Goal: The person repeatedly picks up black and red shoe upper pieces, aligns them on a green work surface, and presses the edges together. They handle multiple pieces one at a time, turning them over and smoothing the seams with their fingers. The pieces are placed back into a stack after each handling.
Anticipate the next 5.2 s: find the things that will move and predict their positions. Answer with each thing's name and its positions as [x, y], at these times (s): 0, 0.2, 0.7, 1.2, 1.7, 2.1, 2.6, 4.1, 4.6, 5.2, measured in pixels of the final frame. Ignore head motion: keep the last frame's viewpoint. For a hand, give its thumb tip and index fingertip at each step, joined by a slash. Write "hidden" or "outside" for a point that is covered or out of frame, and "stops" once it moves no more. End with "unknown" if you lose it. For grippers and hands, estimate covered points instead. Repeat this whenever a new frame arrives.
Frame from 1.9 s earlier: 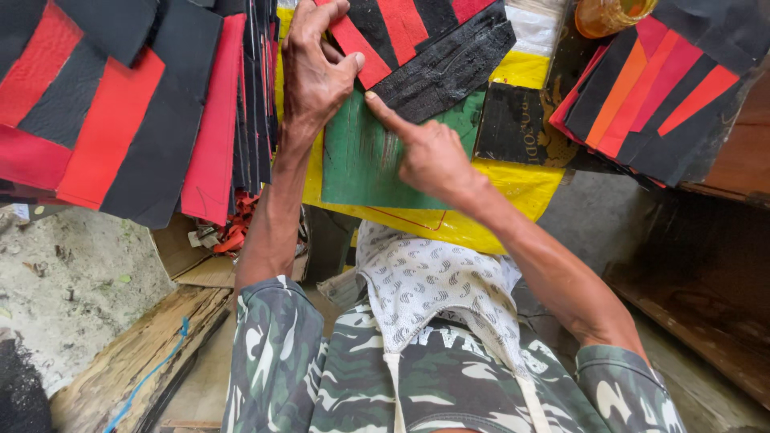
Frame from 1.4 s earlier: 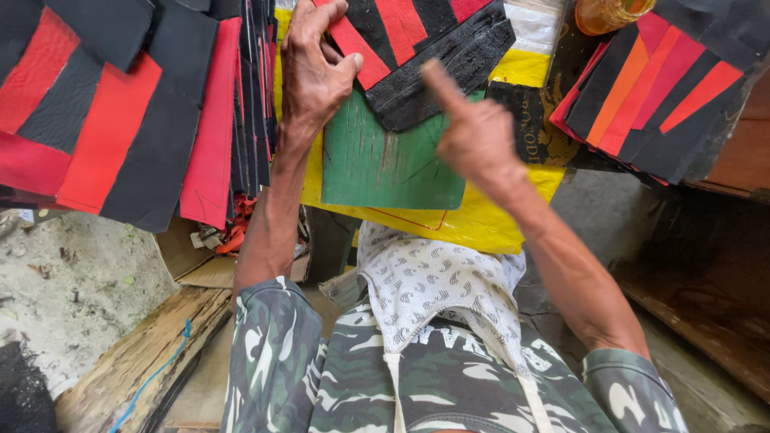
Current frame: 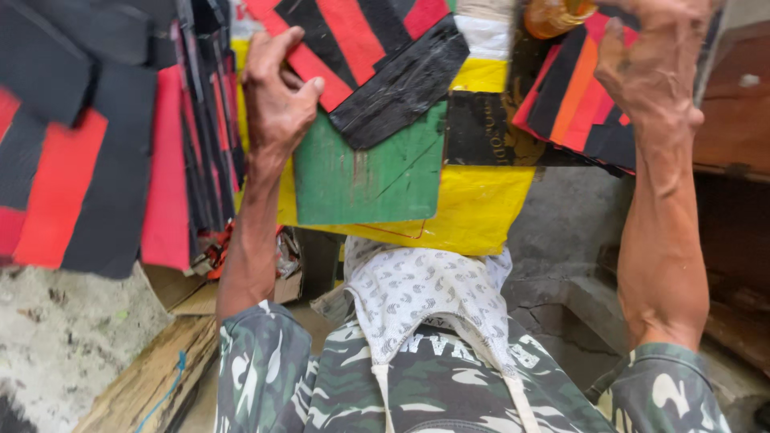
right hand: [620, 42]/[597, 17] [629, 42]/[598, 24] [519, 88]/[490, 40] [448, 130]/[409, 78] [442, 132]/[399, 83] [405, 153]/[358, 110] [463, 121]/[431, 91] [417, 172]/[385, 97] [407, 181]/[358, 125] [469, 101]/[441, 61]

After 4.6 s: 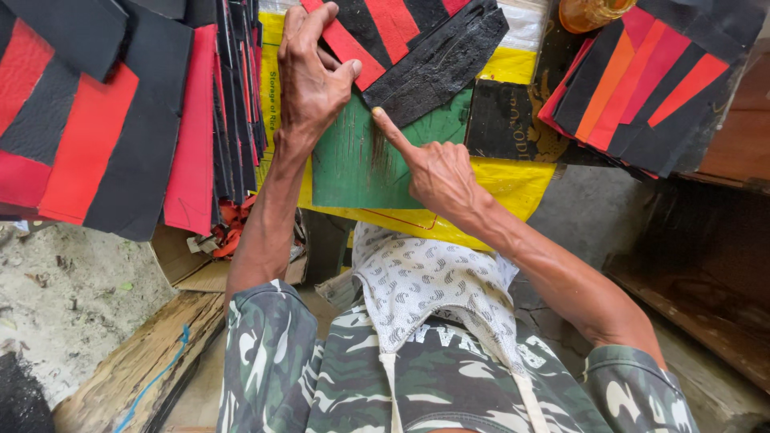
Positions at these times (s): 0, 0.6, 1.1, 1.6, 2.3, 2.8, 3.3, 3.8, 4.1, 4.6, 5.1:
red and black striped shoe upper: [402, 29] [394, 22] [389, 18] [389, 17] outside outside outside outside hidden hidden hidden
black shoe upper with orange, pink and red stripes: [654, 75] [654, 75] [654, 75] [654, 75] [654, 75] [654, 75] [654, 75] [654, 75] [654, 75] [662, 58] [720, 62]
left hand: [354, 62]/[332, 6] [351, 62]/[330, 7] [349, 63]/[329, 9] [349, 63]/[328, 9] [343, 24]/outside unknown
right hand: [423, 172]/[379, 111] [495, 92]/[471, 49] [500, 76]/outside [527, 64]/outside [628, 87]/[637, 23] [679, 115]/[736, 52] [654, 135]/[745, 98] [618, 129]/[725, 103] [597, 148]/[686, 100] [627, 131]/[664, 82] outside

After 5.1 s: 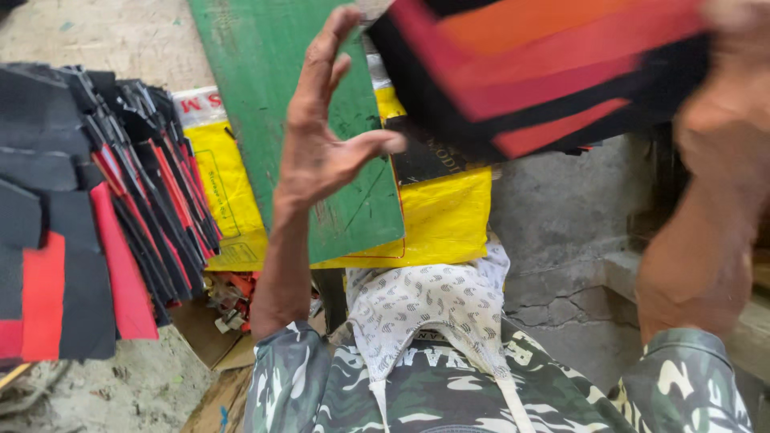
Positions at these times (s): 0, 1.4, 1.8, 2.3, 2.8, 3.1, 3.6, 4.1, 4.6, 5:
black shoe upper with orange, pink and red stripes: [553, 54] [322, 89] [295, 97] stops
left hand: [403, 143]/[348, 34] [300, 141]/[274, 96] [269, 138]/[237, 96] [263, 133]/[239, 99] [265, 135]/[237, 98] [266, 134]/[236, 99] [267, 134]/[233, 95] [268, 133]/[234, 94] [269, 134]/[236, 95] [300, 163]/[254, 114]
right hand: [668, 42]/[662, 22] [536, 49]/[527, 43] [432, 166]/[402, 97] [421, 155]/[380, 86] [407, 167]/[361, 99] [414, 148]/[376, 81] [412, 147]/[363, 85] [400, 142]/[347, 94] [395, 182]/[346, 144] [424, 119]/[392, 76]

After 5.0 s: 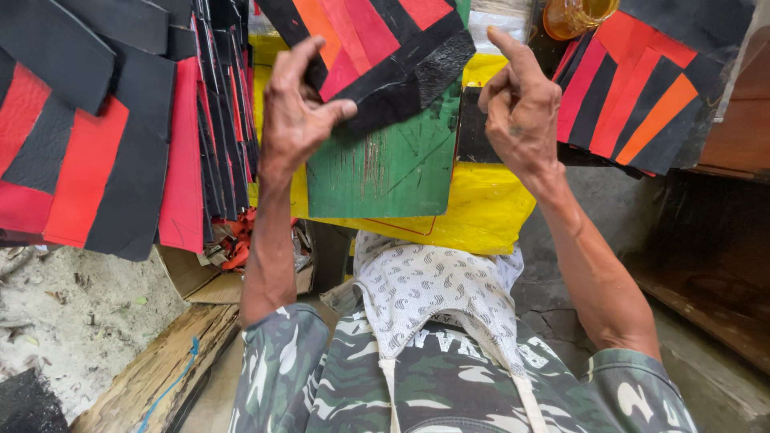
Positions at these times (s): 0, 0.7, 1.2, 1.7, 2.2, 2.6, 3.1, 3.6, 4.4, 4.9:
black shoe upper with orange, pink and red stripes: [367, 30] [402, 33] [407, 40] [390, 30] [379, 26] [376, 19] [384, 27] stops
left hand: [353, 109]/[320, 40] [399, 112]/[383, 84] [428, 122]/[408, 99] [407, 118]/[380, 79] [355, 88]/[335, 59] [352, 79]/[326, 36] [354, 85]/[335, 41] [353, 85]/[336, 45] [344, 79]/[330, 44] [347, 82]/[330, 47]
right hand: [502, 96]/[489, 38] [455, 94]/[523, 59] [456, 100]/[520, 63] unknown

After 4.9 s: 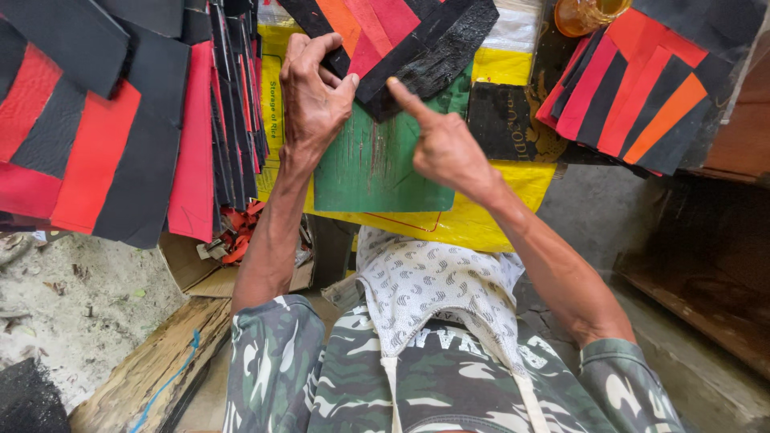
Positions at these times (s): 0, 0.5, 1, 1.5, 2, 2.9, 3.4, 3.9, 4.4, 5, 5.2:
right hand: [437, 138]/[406, 73] [423, 160]/[378, 106] [431, 144]/[380, 99] [432, 146]/[382, 106] [457, 142]/[427, 89] [662, 51]/[625, 29] [660, 18]/[624, 5] [454, 151]/[433, 70] [437, 164]/[418, 91] [439, 156]/[407, 98] [445, 150]/[409, 98]

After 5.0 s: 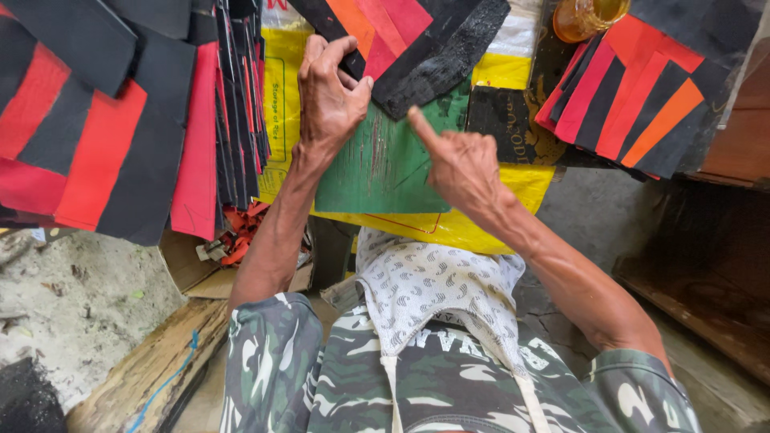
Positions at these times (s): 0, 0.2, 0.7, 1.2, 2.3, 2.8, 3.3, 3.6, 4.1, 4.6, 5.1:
black shoe upper with orange, pink and red stripes: [407, 19] [406, 20] [408, 24] [407, 22] [401, 19] [388, 26] [398, 39] [401, 37] [392, 34] outside [450, 57]
left hand: [368, 76]/[353, 39] [368, 78]/[353, 41] [366, 79]/[352, 42] [367, 77]/[353, 41] [365, 79]/[351, 44] [362, 84]/[345, 48] [380, 97]/[366, 72] [381, 97]/[371, 73] [331, 108]/[344, 71] [367, 51]/[356, 21] [412, 56]/[405, 41]
right hand: [439, 159]/[407, 102] [445, 153]/[410, 101] [449, 147]/[410, 99] [443, 145]/[407, 97] [533, 90]/[499, 74] [496, 24]/outside [472, 47]/outside [461, 57]/outside [511, 42]/outside outside [493, 46]/outside

